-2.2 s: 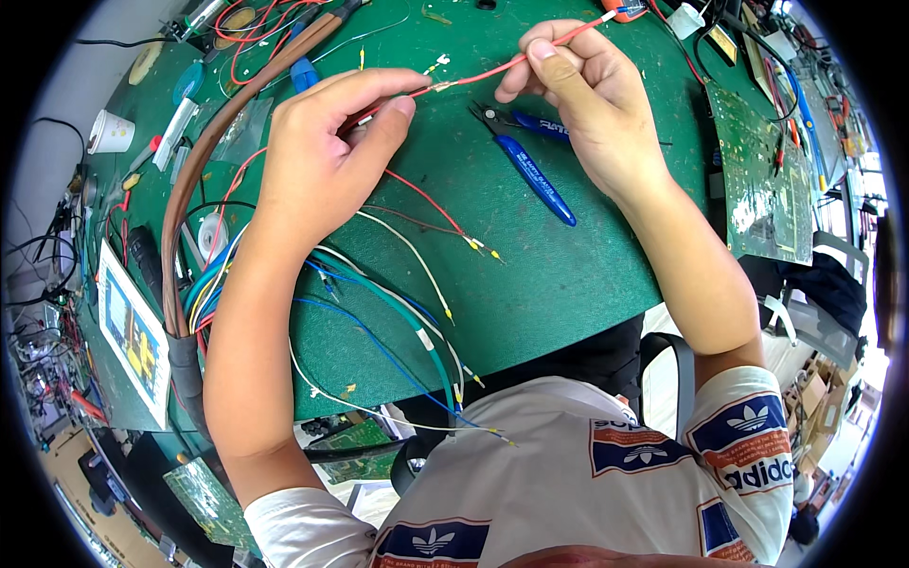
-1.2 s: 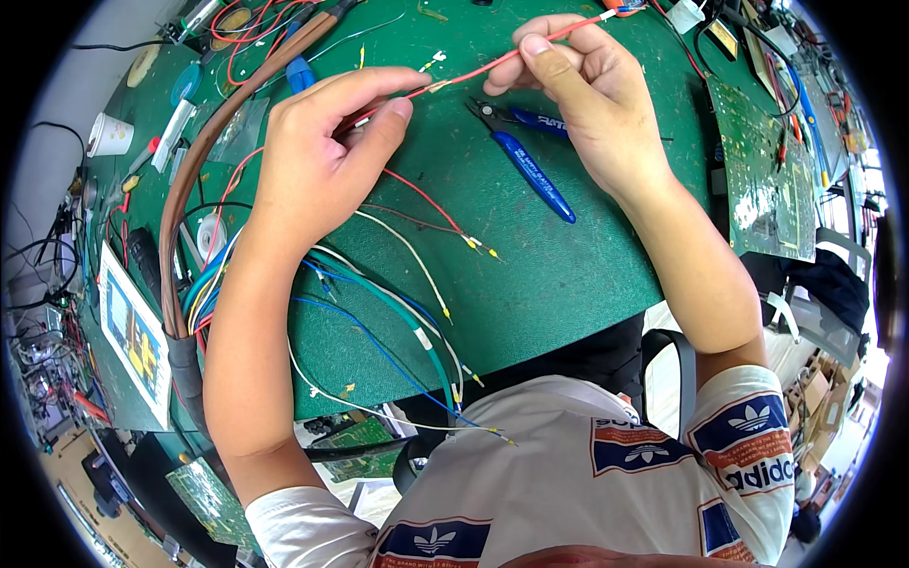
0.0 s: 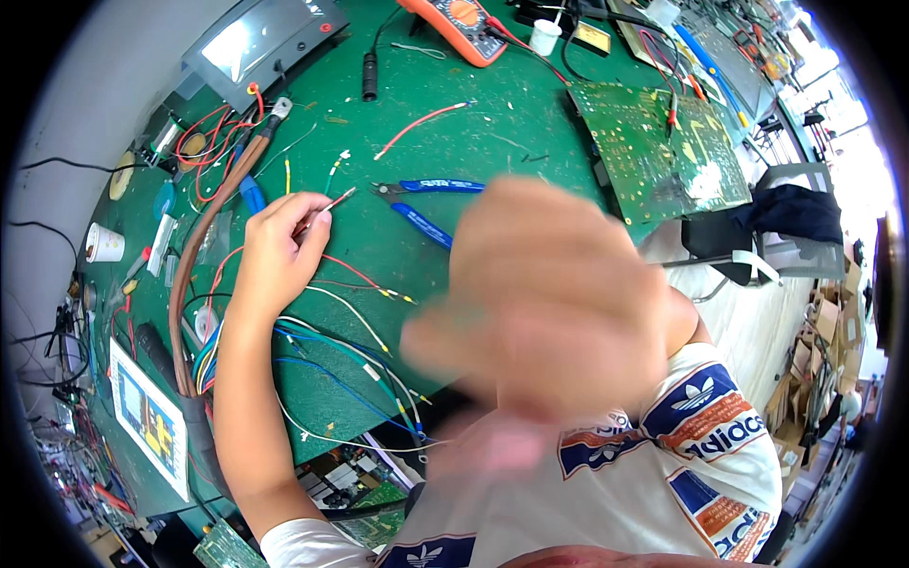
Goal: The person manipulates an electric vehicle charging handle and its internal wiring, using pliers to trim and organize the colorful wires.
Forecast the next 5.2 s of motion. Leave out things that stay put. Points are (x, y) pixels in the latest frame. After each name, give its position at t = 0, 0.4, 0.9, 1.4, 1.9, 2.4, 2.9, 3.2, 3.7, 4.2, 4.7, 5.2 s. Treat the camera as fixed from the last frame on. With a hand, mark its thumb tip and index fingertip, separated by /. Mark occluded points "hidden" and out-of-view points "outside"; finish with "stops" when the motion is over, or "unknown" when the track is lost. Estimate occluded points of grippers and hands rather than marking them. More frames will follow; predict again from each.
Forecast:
long red harness wire: (331, 206) (337, 212) (337, 211) (365, 195) (377, 190) (374, 190) (360, 204) (362, 200) (335, 198) (347, 213) (347, 212) (380, 189)
left hand: (324, 217)/(323, 208) (331, 223)/(333, 211) (335, 219)/(337, 210) (351, 211)/(356, 199) (356, 196)/(366, 174) (356, 209)/(359, 202) (348, 214)/(349, 211) (349, 214)/(350, 206) (331, 212)/(330, 204) (335, 225)/(325, 224) (342, 219)/(332, 218) (366, 207)/(365, 198)
right hand: (419, 353)/(429, 309) (467, 522)/(452, 446) (349, 535)/(327, 479) (153, 226)/(145, 233) (187, 247)/(184, 256) (168, 166)/(166, 172) (213, 83)/(212, 86) (317, 49)/(304, 59) (493, 258)/(489, 247) (536, 355)/(528, 332) (513, 316)/(504, 288) (491, 286)/(471, 258)

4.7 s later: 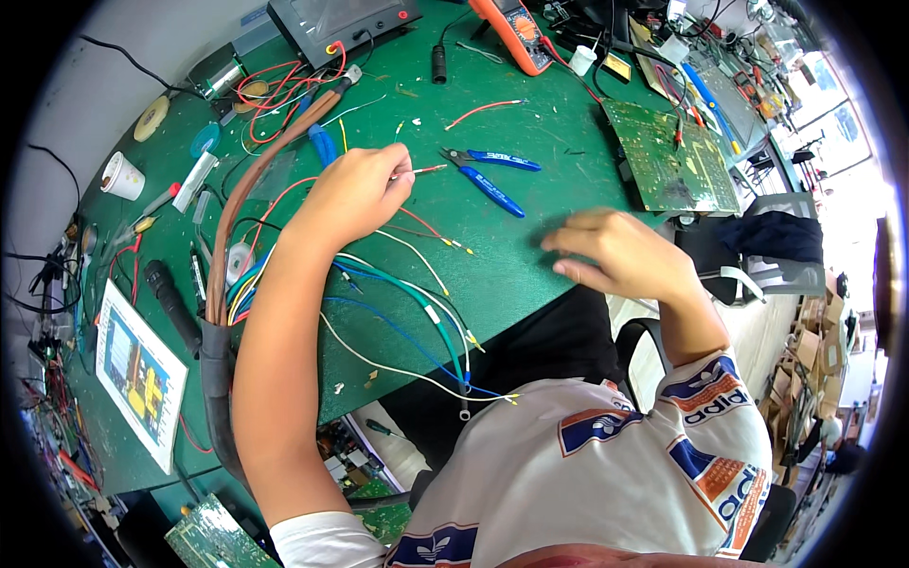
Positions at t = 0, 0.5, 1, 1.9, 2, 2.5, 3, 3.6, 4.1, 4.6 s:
long red harness wire: (416, 172) (445, 159) hidden hidden hidden (430, 161) (404, 144) (408, 147) (387, 128) (384, 129)
blue-handled cutting pliers: (487, 172) (487, 172) (487, 172) (487, 172) (487, 172) (487, 172) (487, 172) (487, 172) (476, 168) (480, 134)
black heat-shrink tube: hidden hidden hidden (224, 324) (212, 325) (243, 113) (445, 159) (442, 125) (417, 106) (420, 109)
left hand: (411, 177)/(399, 176) (430, 173)/(425, 168) (421, 173)/(425, 165) (426, 152)/(430, 147) (427, 158)/(432, 152) (418, 168)/(411, 167) (401, 158)/(401, 135) (407, 159)/(408, 151) (395, 138)/(390, 135) (394, 140)/(391, 139)
right hand: (564, 272)/(555, 249) (552, 240)/(536, 216) (310, 383)/(270, 378) (238, 319)/(232, 317) (228, 319)/(222, 315) (236, 92)/(229, 97) (444, 159)/(434, 156) (442, 129)/(429, 128) (491, 186)/(497, 164) (502, 148)/(477, 151)

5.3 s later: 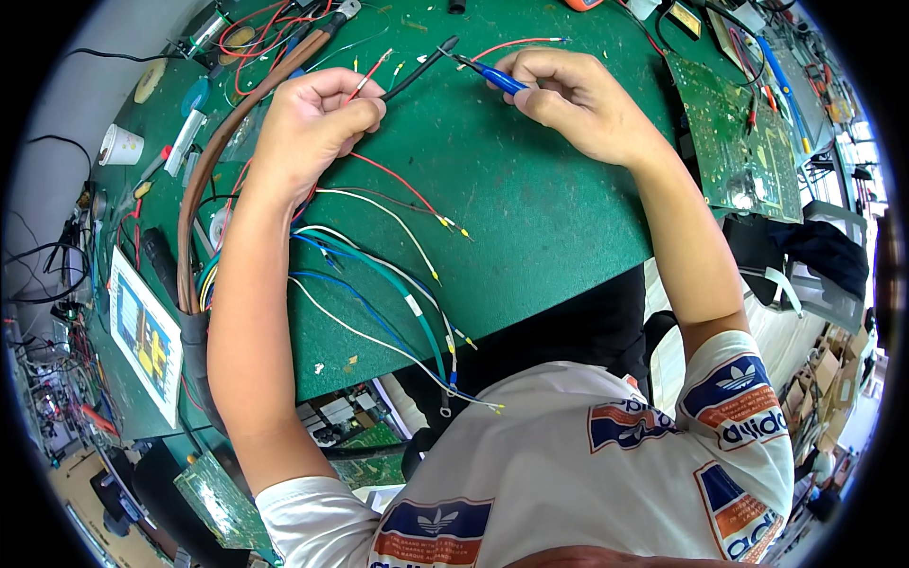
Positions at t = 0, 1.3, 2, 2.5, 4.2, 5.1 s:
long red harness wire: (365, 80) (373, 87) (368, 81) (392, 80) (365, 122) (354, 153)
blue-handled cutting pliers: (500, 80) (559, 102) stops
black heat-shrink tube: (419, 70) (423, 87) (421, 93) (449, 50) (411, 82) (391, 122)
left hand: (381, 106)/(380, 100) (391, 109)/(388, 104) (390, 99)/(384, 88) (391, 88)/(400, 92) (361, 108)/(388, 85) (372, 112)/(398, 96)
right hand: (519, 99)/(540, 104) (519, 63)/(503, 38) (432, 104)/(416, 66) (456, 50)/(444, 39) (417, 88)/(407, 74) (401, 127)/(391, 121)

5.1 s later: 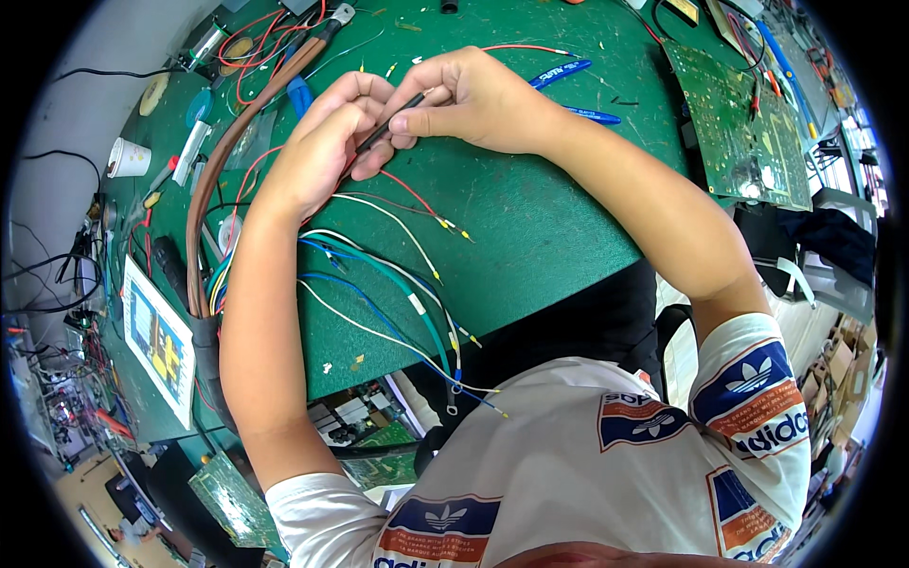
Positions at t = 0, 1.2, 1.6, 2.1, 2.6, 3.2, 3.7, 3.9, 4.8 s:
long red harness wire: (355, 156) (404, 115) (406, 110) (407, 114) (405, 116) (400, 111) (400, 106) (406, 109) (399, 100)
black heat-shrink tube: (389, 124) (380, 141) (378, 139) (368, 152) (368, 154) (372, 139) (375, 128) (379, 132) (369, 133)
left hand: (370, 115)/(396, 97) (379, 133)/(398, 143) (400, 111)/(405, 134) (388, 126)/(391, 139) (396, 124)/(405, 136) (380, 125)/(400, 119) (373, 124)/(398, 120) (379, 125)/(402, 116) (390, 107)/(409, 110)
right hand: (399, 128)/(389, 123) (424, 95)/(426, 97) (424, 98)/(423, 97) (430, 476)/(432, 452) (479, 509)/(479, 489) (486, 512)/(485, 497) (497, 417)/(500, 399) (481, 119)/(484, 97) (507, 47)/(505, 40)

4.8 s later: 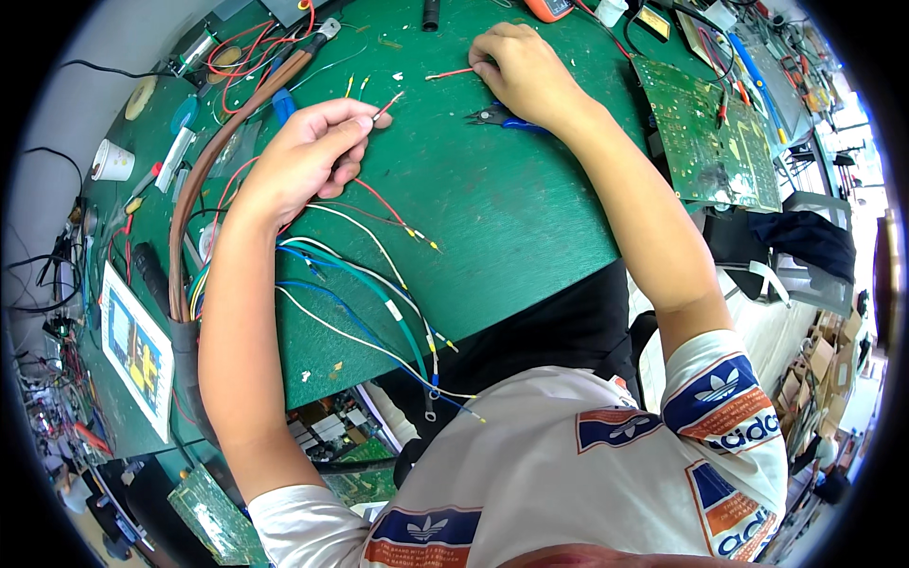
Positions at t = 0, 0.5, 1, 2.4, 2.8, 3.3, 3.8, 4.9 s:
long red harness wire: (378, 115) (394, 117) (376, 135) (354, 109) (384, 130) (385, 136) (388, 138) (389, 142)
black heat-shrink tube: (348, 146) (368, 137) (399, 120) (387, 71) (430, 103) (430, 111) (430, 119) (429, 127)
left hand: (369, 121)/(387, 124) (372, 126)/(386, 117) (378, 127)/(387, 113) (355, 102)/(371, 82) (375, 127)/(389, 116) (385, 147)/(382, 135) (388, 147)/(384, 142) (387, 153)/(379, 150)
right hand: (481, 65)/(480, 58) (419, 115)/(398, 79) (422, 117)/(415, 103) (483, 108)/(493, 79) (423, 110)/(426, 110) (430, 116)/(427, 108) (425, 130)/(415, 118) (425, 140)/(426, 132)

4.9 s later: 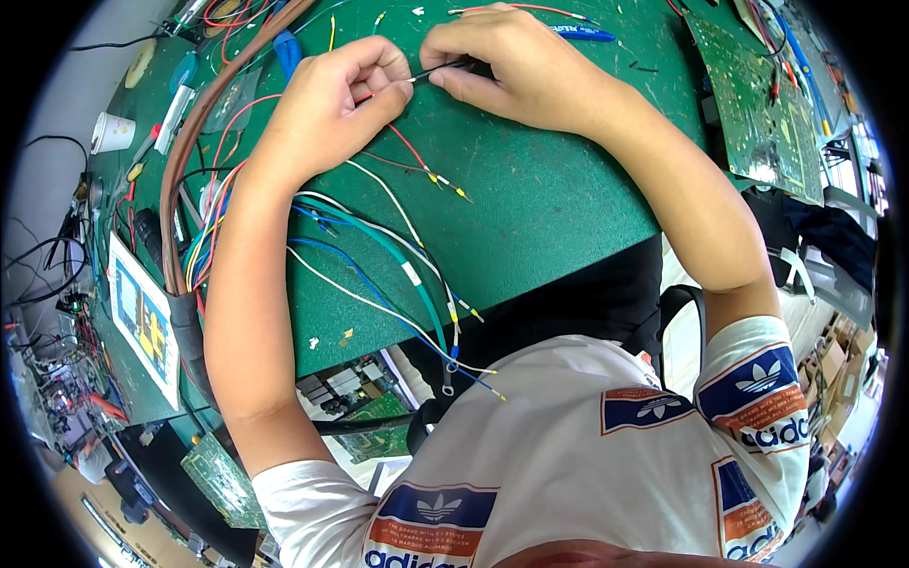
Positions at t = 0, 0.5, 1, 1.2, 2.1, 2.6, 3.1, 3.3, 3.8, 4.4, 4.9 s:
black heat-shrink tube: (456, 64) (456, 65) (480, 43) (505, 25) hidden hidden hidden hidden hidden hidden hidden
left hand: (407, 93)/(397, 90) (405, 91)/(397, 88) (404, 84)/(398, 79) (403, 81)/(395, 77) (416, 80)/(405, 79) (403, 85)/(403, 80) (388, 87)/(393, 91) (387, 57)/(401, 70) (397, 79)/(395, 86) (387, 94)/(387, 102) (384, 63)/(400, 86)
right hand: (451, 78)/(453, 69) (450, 79)/(453, 67) (473, 56)/(475, 44) (500, 39)/(506, 28) (439, 71)/(441, 59) (445, 73)/(445, 66) (447, 71)/(446, 63) (450, 63)/(447, 53) (449, 77)/(446, 68) (453, 85)/(455, 75) (456, 74)/(453, 64)

